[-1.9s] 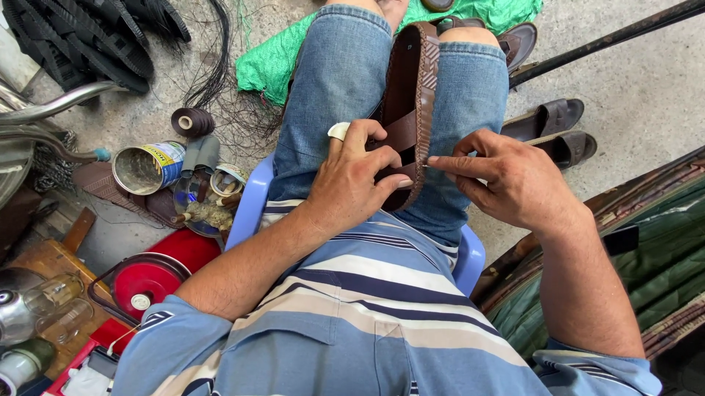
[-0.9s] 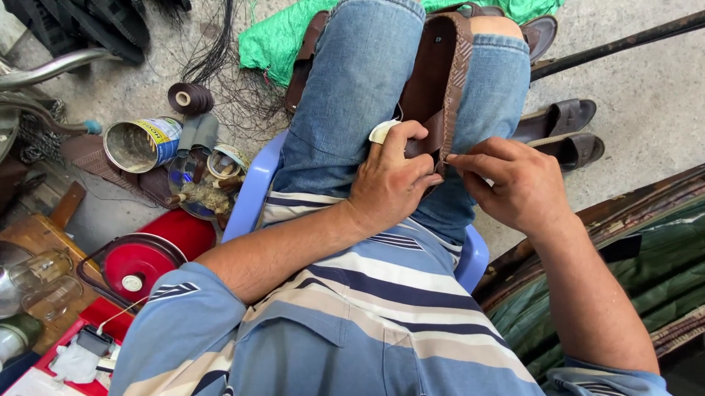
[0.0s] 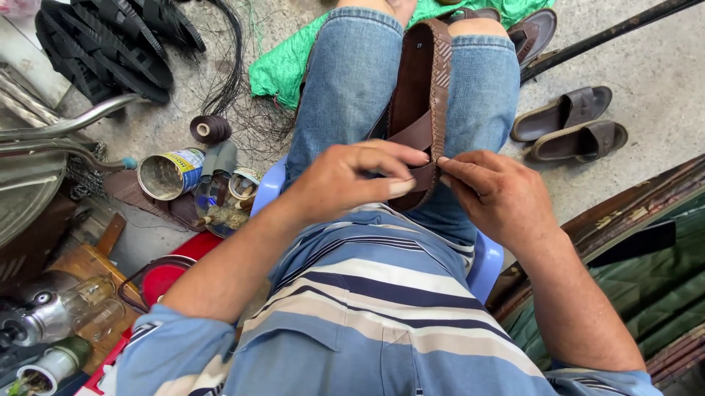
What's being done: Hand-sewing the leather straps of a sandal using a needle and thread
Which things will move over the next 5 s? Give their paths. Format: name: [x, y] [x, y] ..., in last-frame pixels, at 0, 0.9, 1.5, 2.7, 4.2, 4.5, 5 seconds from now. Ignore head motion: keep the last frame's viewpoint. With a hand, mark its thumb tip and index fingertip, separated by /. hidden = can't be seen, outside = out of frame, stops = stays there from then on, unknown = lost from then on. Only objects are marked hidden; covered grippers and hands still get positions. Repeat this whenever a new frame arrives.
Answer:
brass-handled sewing awl: hidden hidden hidden hidden [478, 182] [462, 174] [435, 161]
dark sewing thread: hidden hidden hidden [652, 169] [439, 185] [424, 177] [399, 164]
left hand: [405, 192]/[412, 184] [404, 172]/[448, 159] [412, 170]/[436, 152] [391, 198]/[399, 181] [390, 189]/[407, 158] [323, 149]/[334, 147] [391, 177]/[382, 148]
right hand: [448, 179]/[441, 167] [446, 184]/[440, 168] [506, 187]/[482, 150] [621, 133]/[648, 121] [443, 182]/[444, 181] [479, 155]/[463, 126] [466, 173]/[434, 157]

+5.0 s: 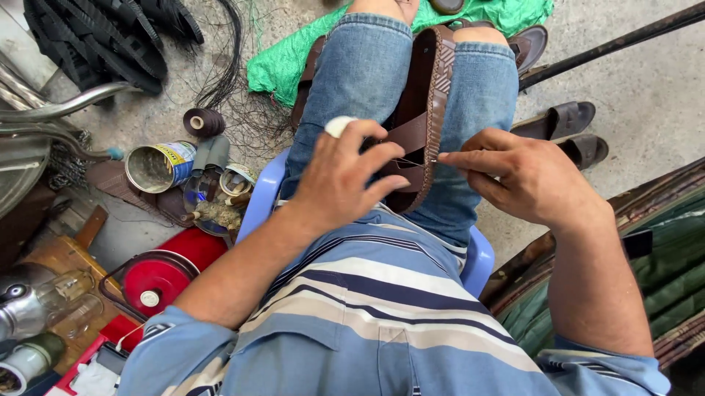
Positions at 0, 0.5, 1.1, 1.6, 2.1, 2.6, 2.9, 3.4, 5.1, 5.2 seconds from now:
brass-handled sewing awl: [441, 161] hidden hidden hidden hidden hidden hidden [484, 167] hidden [490, 181]
left hand: [397, 174]/[390, 145] [419, 177]/[416, 165] [424, 175]/[422, 168] [416, 175]/[418, 170] [418, 173]/[430, 165] [412, 168]/[428, 166] [422, 158]/[443, 144] [383, 178]/[385, 152] [373, 181]/[375, 183] [374, 183]/[375, 183]
right hand: [469, 173]/[439, 156] [469, 166]/[436, 154] [458, 173]/[435, 159] [449, 170]/[441, 162] [446, 175]/[438, 162] [445, 179]/[436, 162] [503, 190]/[476, 154] [451, 173]/[453, 160] unknown

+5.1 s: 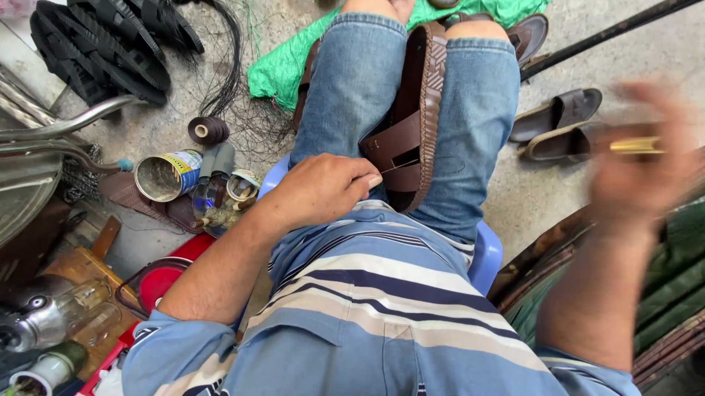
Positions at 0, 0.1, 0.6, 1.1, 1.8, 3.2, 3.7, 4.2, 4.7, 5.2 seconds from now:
brass-handled sewing awl: hidden [491, 175] [477, 162] [470, 168] [452, 151] hidden hidden [424, 163] [452, 164] [482, 164]
dark sewing thread: [399, 167] [400, 170] [408, 165] [409, 166] [387, 158] hidden hidden hidden hidden hidden
left hand: [373, 182]/[376, 183] [374, 183]/[376, 183] [399, 171]/[404, 154] [395, 162]/[410, 144] [168, 113]/[163, 116] [427, 171]/[426, 162] [405, 176]/[404, 175] [410, 169]/[421, 157] [413, 170]/[416, 152] [411, 148]/[427, 129]

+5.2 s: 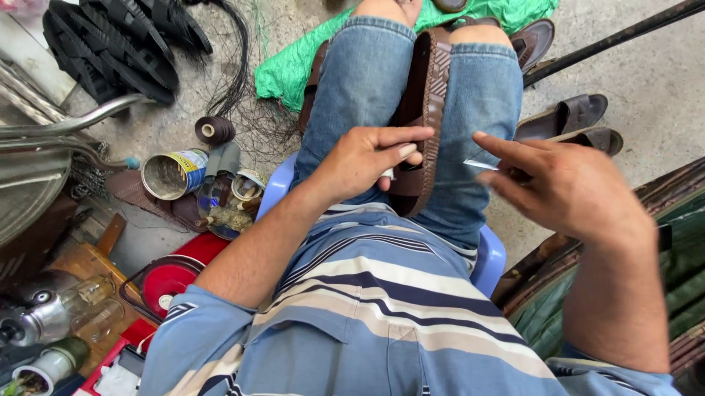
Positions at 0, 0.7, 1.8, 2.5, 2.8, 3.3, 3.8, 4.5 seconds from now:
brass-handled sewing awl: [485, 166] [441, 176] [476, 160] [479, 162] [461, 159] [433, 155] hidden hidden
left hand: [415, 149]/[431, 130] [396, 179]/[402, 149] [384, 174]/[397, 156] [392, 169]/[405, 143] [280, 117]/[293, 112] [399, 166]/[388, 139] [422, 174]/[419, 162] [423, 173]/[422, 163]
right hand: [492, 177]/[477, 137] [426, 179]/[414, 164] [442, 157]/[443, 149] [445, 166]/[449, 163] [522, 112]/[509, 68] [461, 163]/[432, 147] [465, 160]/[431, 146] [441, 160]/[438, 150]

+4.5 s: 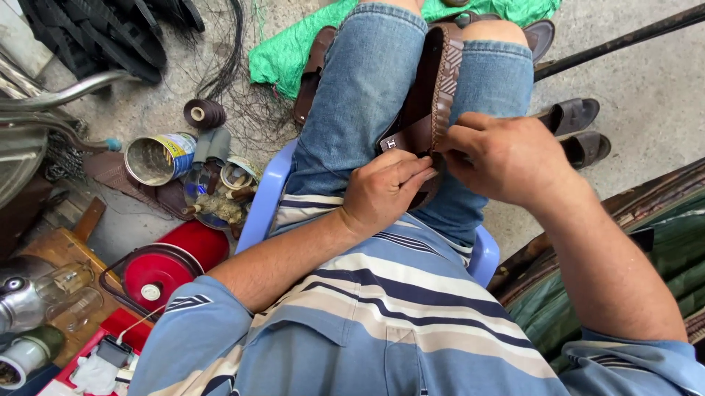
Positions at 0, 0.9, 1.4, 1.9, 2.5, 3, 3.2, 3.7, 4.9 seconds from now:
brass-handled sewing awl: hidden hidden [441, 148] [469, 151] [504, 153] [504, 150] [502, 148] [508, 159] [663, 149]
dark sewing thread: hidden hidden hidden hidden [453, 151] [456, 148] [416, 169] [446, 148] [389, 146]
left hand: [432, 171]/[431, 160] [412, 165]/[413, 145] [414, 164]/[415, 147] [412, 158]/[440, 139] [435, 162]/[429, 126] [411, 164]/[402, 133] [398, 175]/[396, 165] [379, 170]/[384, 168] [357, 145]/[365, 148]
right hand: [450, 158]/[447, 148] [465, 151]/[440, 142] [463, 154]/[444, 146] [484, 175]/[452, 138] [469, 151]/[472, 147] [472, 147]/[470, 158] [472, 142]/[475, 166] [475, 155]/[466, 166] [689, 105]/[692, 122]

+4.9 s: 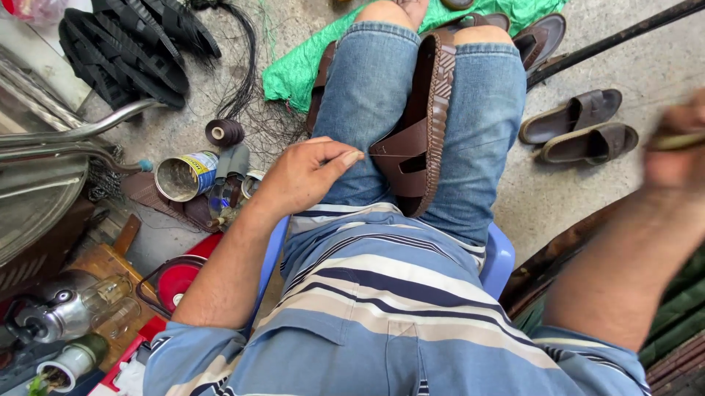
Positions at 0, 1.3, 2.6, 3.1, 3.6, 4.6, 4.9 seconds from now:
brown leather sandal: [422, 123] [422, 123] [422, 123] [422, 123] [431, 126] [442, 133] [451, 137]
brass-handled sewing awl: [674, 141] [490, 183] [505, 174] [513, 171] [438, 200] [445, 222] [444, 222]
dark sewing thread: [388, 155] [407, 173] [472, 165] [382, 165] [349, 165] [390, 167] [383, 184]
left hand: [354, 157]/[363, 159] [386, 190]/[388, 184] [408, 157]/[414, 159] outside/[8, 170] [50, 379]/[49, 354] [349, 177]/[361, 176] [222, 240]/[234, 232]
right hand: [698, 93]/[703, 111] [456, 171]/[458, 161] [483, 157]/[476, 167] [493, 149]/[483, 162] [413, 186]/[410, 175] [420, 209]/[415, 206] [421, 211]/[415, 204]

